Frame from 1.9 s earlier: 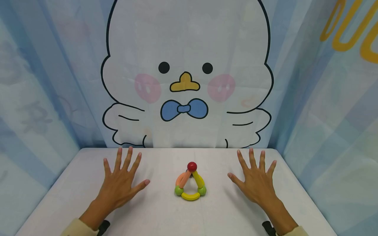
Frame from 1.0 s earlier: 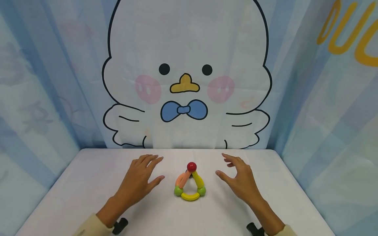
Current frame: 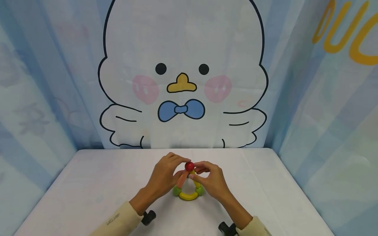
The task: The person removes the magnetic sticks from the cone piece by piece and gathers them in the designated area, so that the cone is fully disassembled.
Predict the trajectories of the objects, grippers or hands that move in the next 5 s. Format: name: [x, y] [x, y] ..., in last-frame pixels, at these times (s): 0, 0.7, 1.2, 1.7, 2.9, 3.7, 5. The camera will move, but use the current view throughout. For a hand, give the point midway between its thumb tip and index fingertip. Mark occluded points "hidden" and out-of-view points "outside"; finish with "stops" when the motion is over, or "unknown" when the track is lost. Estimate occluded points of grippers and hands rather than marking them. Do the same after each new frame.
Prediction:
red magnetic ball: [190, 167] [189, 167] [189, 167] [185, 165] [152, 172] [140, 173] [139, 175]
left hand: [189, 166] [191, 167] [191, 168] [187, 165] [154, 173] [142, 174] [141, 175]

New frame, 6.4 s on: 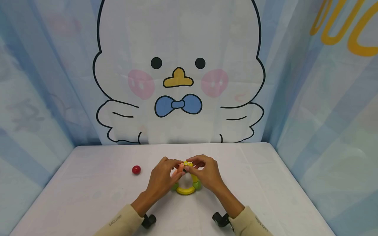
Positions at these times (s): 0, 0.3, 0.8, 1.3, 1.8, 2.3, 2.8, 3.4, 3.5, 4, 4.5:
straight peach magnetic stick: [179, 172] [179, 173] [176, 174] [170, 176] [160, 182] [158, 189] [160, 189] stops
left hand: [185, 168] [185, 168] [181, 167] [170, 172] [158, 181] [154, 189] [156, 189] [177, 167] [181, 165] [186, 164] [186, 171]

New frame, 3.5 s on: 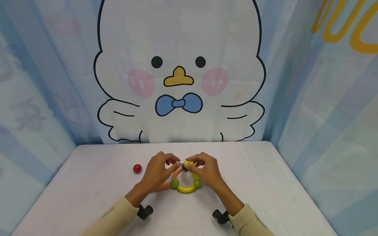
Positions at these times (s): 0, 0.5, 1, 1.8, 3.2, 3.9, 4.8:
straight yellow magnetic stick: [186, 163] [187, 163] [186, 169] [187, 176] stops
straight yellow magnetic stick: [195, 175] [195, 175] [196, 174] [197, 174] [209, 175] [212, 183] [213, 183]
left hand: [181, 164] [187, 162] [187, 170] [189, 184] [190, 185] [190, 185] [171, 182]
right hand: [187, 163] [188, 163] [190, 163] [191, 163] [214, 171] [218, 182] [196, 176]

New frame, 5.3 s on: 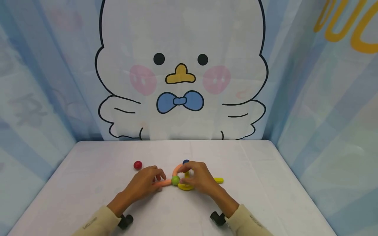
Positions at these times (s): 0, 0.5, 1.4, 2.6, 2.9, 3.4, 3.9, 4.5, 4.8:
straight peach magnetic stick: [161, 184] [160, 183] [148, 186] [123, 186] [120, 186] stops
left hand: [166, 183] [166, 184] [151, 185] [126, 185] [124, 186] [124, 186] [133, 182] [158, 177] [174, 178]
right hand: [180, 176] [174, 179] [174, 180] [174, 180] [174, 180] [174, 180] [174, 179] [180, 164] [185, 159]

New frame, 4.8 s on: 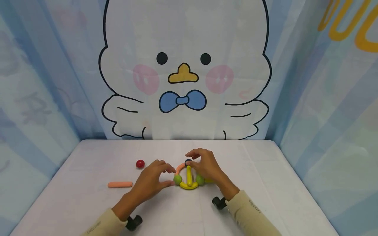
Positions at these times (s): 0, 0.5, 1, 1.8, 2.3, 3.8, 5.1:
straight yellow magnetic stick: [189, 176] [189, 175] [188, 174] [180, 169] [179, 168] [159, 177] [121, 195]
left hand: [176, 178] [191, 181] [189, 179] [177, 172] [179, 170] [158, 177] [118, 196]

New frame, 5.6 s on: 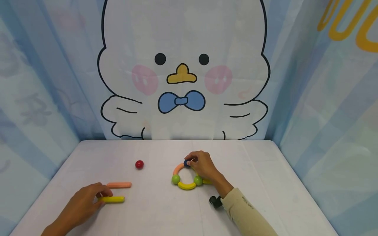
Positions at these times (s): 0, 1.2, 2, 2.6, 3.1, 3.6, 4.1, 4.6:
left hand: [110, 199] [121, 193] [155, 185] [180, 183] [196, 181] [201, 180] stops
right hand: [187, 160] [188, 160] [194, 160] [203, 170] [210, 178] [212, 181] [212, 184] [217, 184]

